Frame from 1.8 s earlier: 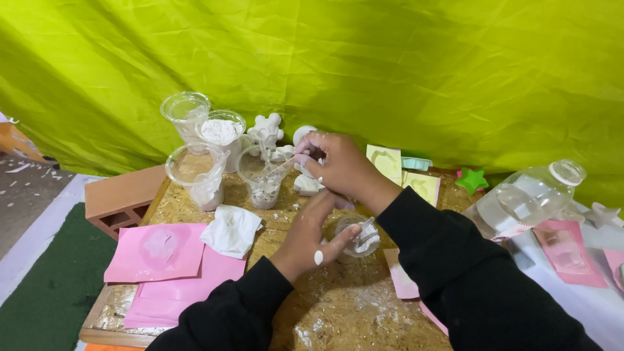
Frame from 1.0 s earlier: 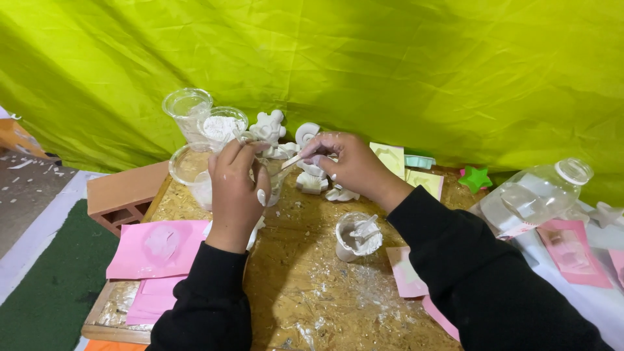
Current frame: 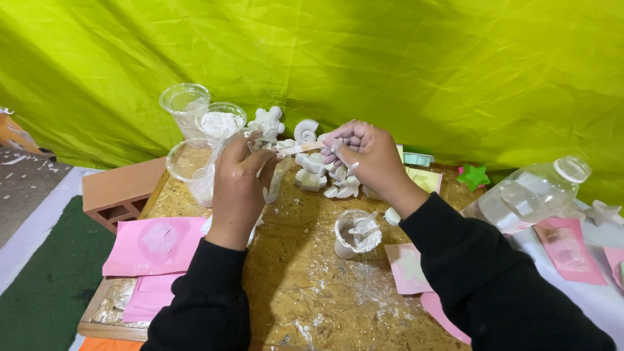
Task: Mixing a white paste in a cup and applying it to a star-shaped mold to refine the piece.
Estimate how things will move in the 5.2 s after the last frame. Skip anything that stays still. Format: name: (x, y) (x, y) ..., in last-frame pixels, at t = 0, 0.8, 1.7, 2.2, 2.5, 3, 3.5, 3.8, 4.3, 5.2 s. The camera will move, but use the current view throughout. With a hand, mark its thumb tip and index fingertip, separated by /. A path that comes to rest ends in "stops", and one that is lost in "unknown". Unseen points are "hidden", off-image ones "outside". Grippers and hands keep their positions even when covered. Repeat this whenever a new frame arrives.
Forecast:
wooden stirring stick: (303, 147) (356, 118) (437, 198) (404, 227) (398, 233) (379, 240) (380, 243) (380, 240) (382, 243) (401, 230)
clear plastic spoon: (364, 224) (364, 224) (364, 224) (364, 224) (368, 219) (364, 209) (360, 208) (358, 208) (355, 206) (352, 217)
left hand: (278, 155)/(273, 155) (274, 163)/(270, 150) (298, 165)/(291, 157) (364, 243)/(367, 203) (365, 222)/(366, 218) (362, 208)/(361, 212) (357, 209)/(359, 209) (355, 210)/(359, 209) (352, 205)/(356, 207) (342, 207)/(346, 205)
right hand: (330, 146)/(327, 140) (382, 146)/(387, 143) (438, 198)/(431, 194) (408, 233)/(422, 208) (402, 239)/(412, 228) (382, 245)/(375, 239) (383, 246)/(379, 236) (383, 241)/(376, 234) (390, 247)/(384, 242) (410, 233)/(415, 223)

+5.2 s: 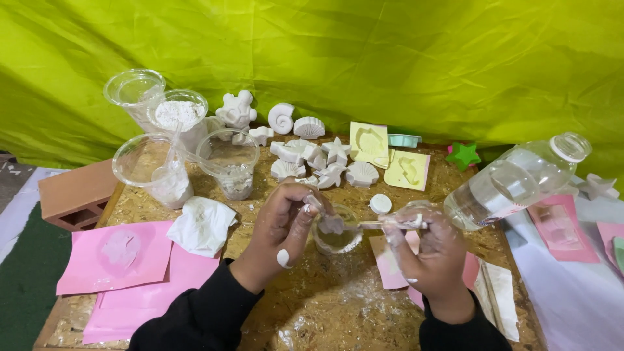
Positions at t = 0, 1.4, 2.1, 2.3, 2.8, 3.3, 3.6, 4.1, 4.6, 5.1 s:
small plastic cup of white paste: (337, 232) (337, 232) (337, 232) (338, 231) (341, 243) (350, 249) (350, 246) (350, 245) (346, 248) (347, 242)
wooden stirring stick: (382, 225) (362, 233) (355, 225) (349, 230) (353, 239) (360, 246) (358, 248) (362, 245) (351, 250) (357, 242)
clear plastic spoon: (325, 216) (207, 138) (201, 137) stops
left hand: (312, 208)/(317, 204) (199, 140)/(196, 143) (331, 269)/(314, 207) (340, 268)/(343, 208) (342, 262)/(352, 215) (350, 274)/(360, 221) (346, 268)/(359, 217) (346, 250)/(360, 220) (356, 248)/(360, 227) (349, 237)/(354, 223)
right hand: (392, 229)/(398, 218) (374, 237)/(378, 234) (367, 231)/(365, 229) (367, 239)/(361, 230) (359, 244)/(345, 242) (370, 237)/(363, 247) (366, 245)/(344, 248) (371, 241)/(354, 240) (360, 238)/(344, 242) (366, 240)/(351, 235)

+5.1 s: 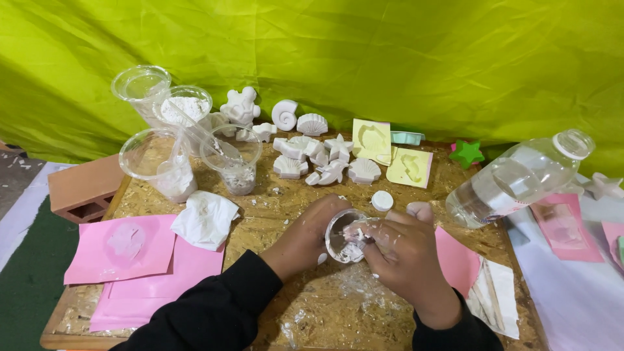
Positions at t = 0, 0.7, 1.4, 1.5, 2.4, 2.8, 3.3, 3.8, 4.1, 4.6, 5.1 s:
small plastic cup of white paste: (347, 236) (345, 231) (347, 233) (346, 229) (342, 225) (345, 229) (345, 225) stops
left hand: (350, 232)/(355, 218) (346, 230)/(349, 203) (350, 228)/(355, 217) (349, 225)/(352, 204) (349, 223)/(353, 206) (341, 231)/(351, 202) (334, 228)/(352, 201) (322, 229)/(348, 196) (330, 234)/(354, 200) (329, 231)/(346, 192) (339, 233)/(352, 199)
right hand: (366, 235)/(351, 230) (375, 227)/(355, 227) (376, 225)/(368, 243) (378, 226)/(362, 230) (373, 223)/(357, 227) (374, 224)/(353, 225) (374, 224)/(366, 241) (363, 232)/(350, 227) (375, 226)/(355, 222) (364, 233)/(344, 231) (365, 233)/(347, 229)

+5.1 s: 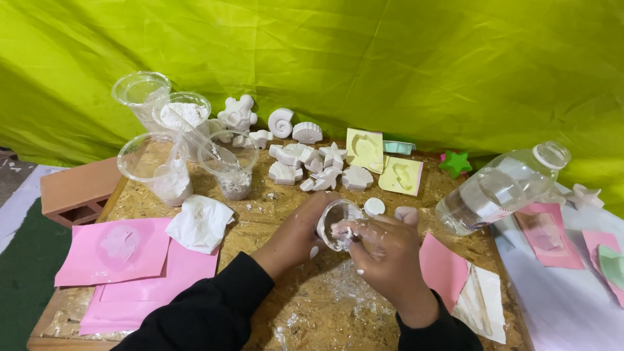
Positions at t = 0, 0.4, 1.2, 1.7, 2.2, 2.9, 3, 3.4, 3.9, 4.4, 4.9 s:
small plastic cup of white paste: (338, 225) (338, 224) (336, 229) (325, 212) (313, 205) (306, 196) (297, 188) (290, 183) (326, 232) (336, 258) (333, 260)
wooden stirring stick: (348, 234) (347, 234) (344, 229) (341, 218) (329, 209) (321, 198) (314, 190) (306, 186) (342, 245) (362, 257) (359, 258)
mint green mold: (399, 147) (399, 147) (399, 147) (399, 147) (396, 148) (414, 124) (404, 134) (322, 251) (325, 284) stops
left hand: (333, 237)/(345, 204) (327, 234)/(346, 204) (335, 238)/(345, 204) (330, 244)/(330, 193) (329, 229)/(320, 185) (320, 219)/(311, 176) (316, 206)/(305, 171) (315, 199)/(297, 163) (308, 235)/(334, 210) (337, 243)/(344, 230) (335, 232)/(340, 231)
right hand: (357, 237)/(341, 232) (358, 237)/(338, 233) (358, 230)/(346, 223) (413, 172)/(415, 161) (409, 153)/(405, 150) (445, 130)/(448, 121) (438, 146)/(438, 135) (352, 254)/(347, 239) (367, 288)/(367, 270) (377, 272)/(373, 256) (375, 273)/(369, 263)

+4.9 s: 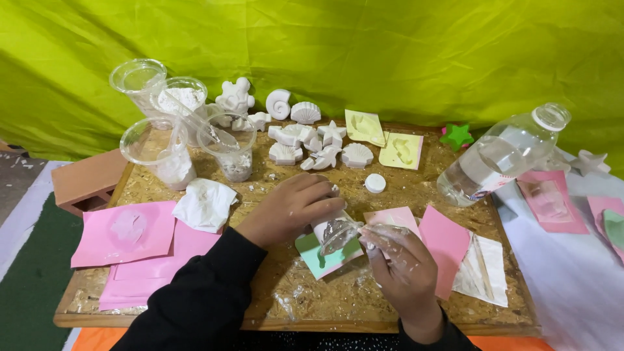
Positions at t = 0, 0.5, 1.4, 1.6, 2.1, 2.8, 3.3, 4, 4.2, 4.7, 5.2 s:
wooden stirring stick: (359, 229) (359, 231) (369, 235) (371, 239) (364, 240) (359, 244) (356, 246) (371, 248) (379, 245) (383, 249) (382, 249)
left hand: (334, 205)/(338, 204) (329, 205)/(340, 203) (333, 208)/(340, 209) (331, 206)/(343, 210) (334, 209)/(343, 211) (334, 207)/(341, 209) (340, 213)/(343, 213) (339, 210)/(344, 214) (340, 213)/(346, 215) (339, 210)/(343, 214) (341, 208)/(341, 211)
right hand: (375, 243)/(368, 233) (373, 243)/(366, 233) (388, 252)/(386, 240) (390, 253)/(386, 242) (374, 256)/(375, 245) (366, 265)/(369, 250) (357, 261)/(361, 249) (384, 266)/(388, 256) (393, 264)/(402, 252) (407, 270)/(412, 259) (402, 271)/(411, 260)

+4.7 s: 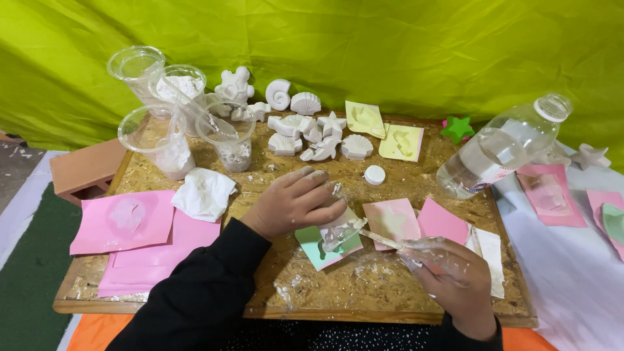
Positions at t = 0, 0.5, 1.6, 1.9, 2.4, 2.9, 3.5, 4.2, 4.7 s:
wooden stirring stick: (383, 240) (382, 241) (376, 243) (380, 241) (371, 244) (362, 235) (376, 229) (389, 235) (393, 237)
right hand: (407, 261)/(412, 250) (402, 262)/(411, 251) (393, 261)/(394, 252) (403, 259)/(405, 253) (372, 259)/(376, 247) (360, 245)/(366, 240) (388, 248)/(394, 242) (405, 248)/(406, 241) (415, 251)/(422, 245)

